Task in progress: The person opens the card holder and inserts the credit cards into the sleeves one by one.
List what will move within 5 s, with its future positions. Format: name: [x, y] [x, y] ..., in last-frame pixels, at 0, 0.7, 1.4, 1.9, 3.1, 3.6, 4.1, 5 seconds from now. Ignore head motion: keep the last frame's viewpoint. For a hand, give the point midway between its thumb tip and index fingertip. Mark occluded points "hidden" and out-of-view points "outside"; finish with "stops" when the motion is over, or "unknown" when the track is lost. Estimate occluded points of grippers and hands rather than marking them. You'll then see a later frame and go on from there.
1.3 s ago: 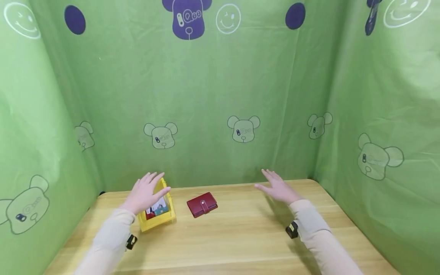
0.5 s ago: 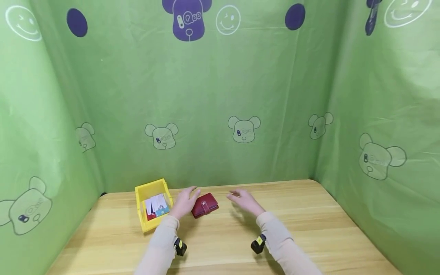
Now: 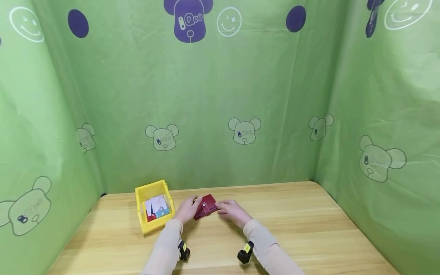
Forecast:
red card holder: [205, 206] [206, 210] [210, 213] [216, 223] [221, 234] stops
left hand: [211, 195] [211, 200] [213, 205] [217, 215] [225, 229] [225, 233] stops
right hand: [227, 203] [227, 200] [228, 201] [233, 211] [236, 225] [231, 231] [234, 230] [255, 226]

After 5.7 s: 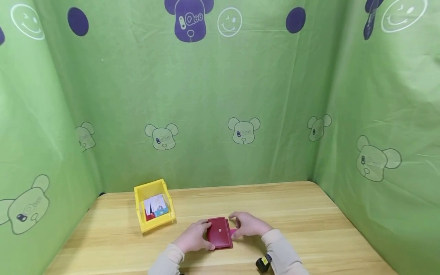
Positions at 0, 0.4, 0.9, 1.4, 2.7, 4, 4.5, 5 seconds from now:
red card holder: [219, 233] [219, 233] [220, 233] [223, 233] [218, 230] [208, 234] stops
left hand: [224, 233] [223, 234] [226, 232] [235, 229] [231, 225] [203, 229] [204, 237] [203, 237]

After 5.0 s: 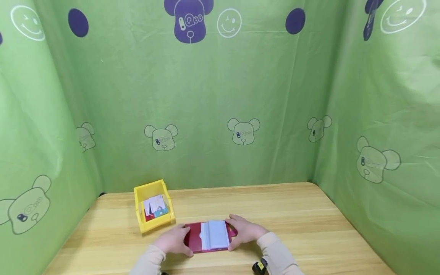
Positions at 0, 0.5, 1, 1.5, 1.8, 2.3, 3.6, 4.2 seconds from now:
left hand: [203, 238] [186, 207] [172, 184] [166, 186] [165, 187] [163, 189] [169, 198] [167, 196]

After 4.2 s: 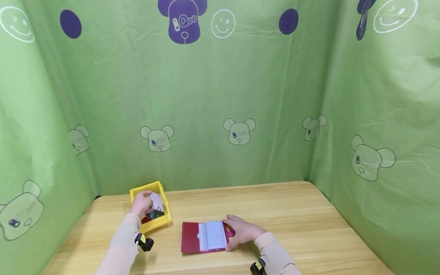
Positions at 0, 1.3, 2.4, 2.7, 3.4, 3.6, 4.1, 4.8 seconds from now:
pale lilac credit card: [156, 202] [176, 210] [197, 236] stops
left hand: [163, 197] [180, 207] [202, 228] stops

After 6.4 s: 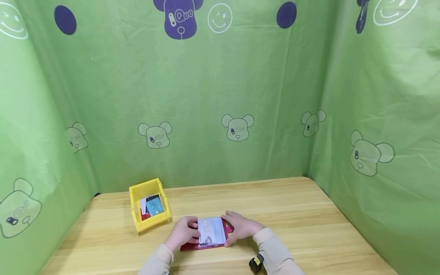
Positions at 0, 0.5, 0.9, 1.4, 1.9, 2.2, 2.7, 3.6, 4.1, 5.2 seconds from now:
pale lilac credit card: [206, 231] [211, 231] [213, 231] [213, 229] [215, 226] [211, 228] [202, 229] [194, 233] stops
left hand: [210, 225] [215, 223] [217, 224] [221, 220] [229, 226] [225, 226] [212, 225] [198, 234] [191, 226] [163, 190]

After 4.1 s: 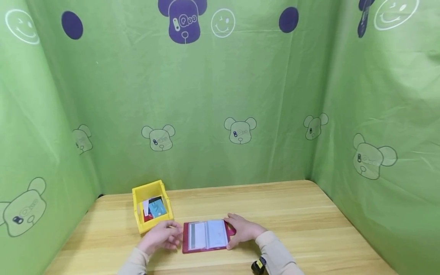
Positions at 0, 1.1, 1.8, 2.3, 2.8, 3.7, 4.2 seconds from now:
light blue credit card: [157, 209] [157, 209] [159, 207] [161, 205] [162, 204] [158, 198] [159, 196]
left hand: [193, 228] [165, 192] [164, 193] [167, 196] [170, 200] [163, 198] [164, 197]

